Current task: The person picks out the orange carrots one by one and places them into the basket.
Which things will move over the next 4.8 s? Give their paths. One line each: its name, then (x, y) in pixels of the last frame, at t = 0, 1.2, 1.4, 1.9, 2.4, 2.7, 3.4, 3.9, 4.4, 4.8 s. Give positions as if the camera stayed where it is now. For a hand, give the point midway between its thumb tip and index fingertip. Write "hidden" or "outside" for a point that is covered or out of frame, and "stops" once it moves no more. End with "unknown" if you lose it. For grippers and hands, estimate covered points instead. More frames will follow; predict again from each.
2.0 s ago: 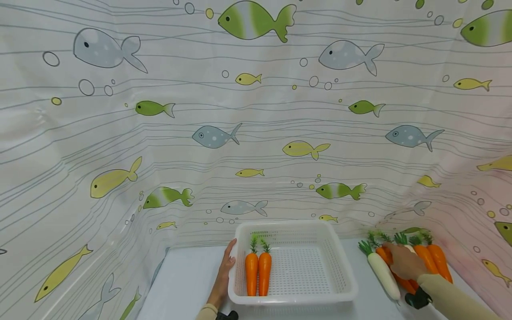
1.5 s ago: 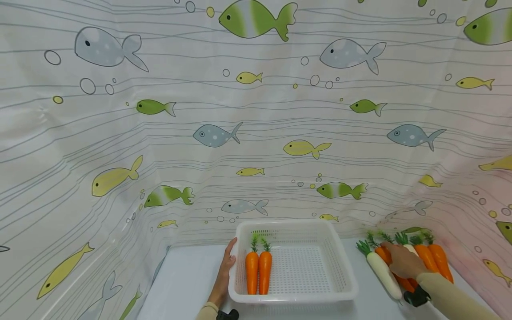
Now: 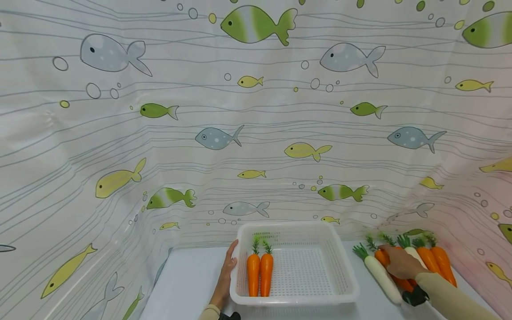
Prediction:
orange toy carrot: (390, 268) (390, 267) (392, 267) (393, 266) (384, 259) (377, 255) (359, 253) (351, 250) (344, 245) (332, 244)
right hand: (382, 260) (379, 260) (381, 257) (382, 253) (380, 245) (374, 243) (357, 240) (349, 237) (341, 232) (328, 232)

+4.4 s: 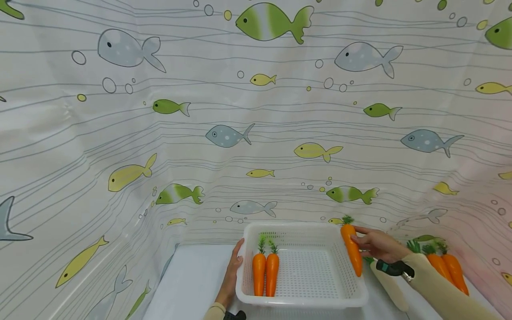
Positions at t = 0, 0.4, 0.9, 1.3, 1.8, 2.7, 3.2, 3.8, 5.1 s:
orange toy carrot: (353, 248) (340, 246) (326, 251) (317, 252) (305, 253) (288, 262) (286, 268) (285, 270) (285, 273)
right hand: (349, 235) (336, 234) (321, 238) (312, 239) (300, 241) (283, 250) (281, 256) (280, 260) (281, 264)

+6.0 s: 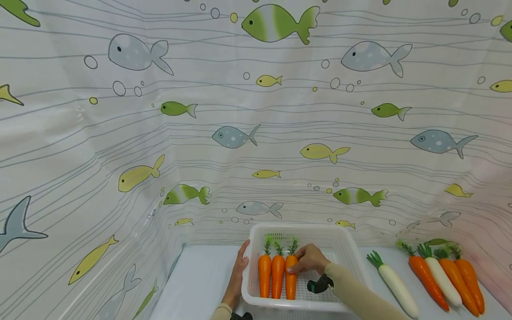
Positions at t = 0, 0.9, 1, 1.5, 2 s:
right hand: (286, 268) (288, 269) (289, 269) (291, 269) (304, 257)

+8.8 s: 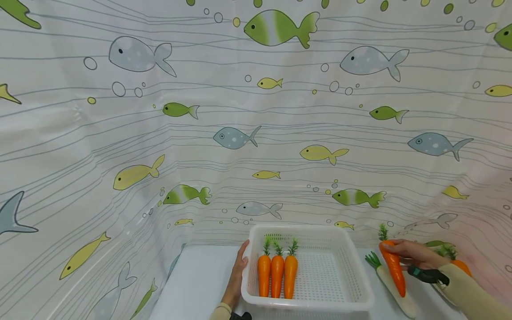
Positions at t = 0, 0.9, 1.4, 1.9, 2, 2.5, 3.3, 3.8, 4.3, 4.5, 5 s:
dark orange toy carrot: (394, 266) (363, 256) (358, 251) (345, 249) (343, 251) (327, 255) (316, 262) (313, 269) (308, 272) stops
right hand: (380, 247) (352, 240) (348, 235) (338, 233) (335, 234) (319, 238) (306, 248) (303, 255) (301, 258) stops

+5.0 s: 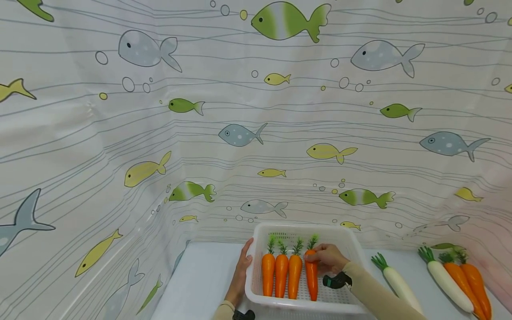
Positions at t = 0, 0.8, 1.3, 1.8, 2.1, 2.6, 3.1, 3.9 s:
right hand: (305, 258) (302, 264) (303, 265) (303, 266) (303, 266) (303, 263) (305, 256) (338, 224)

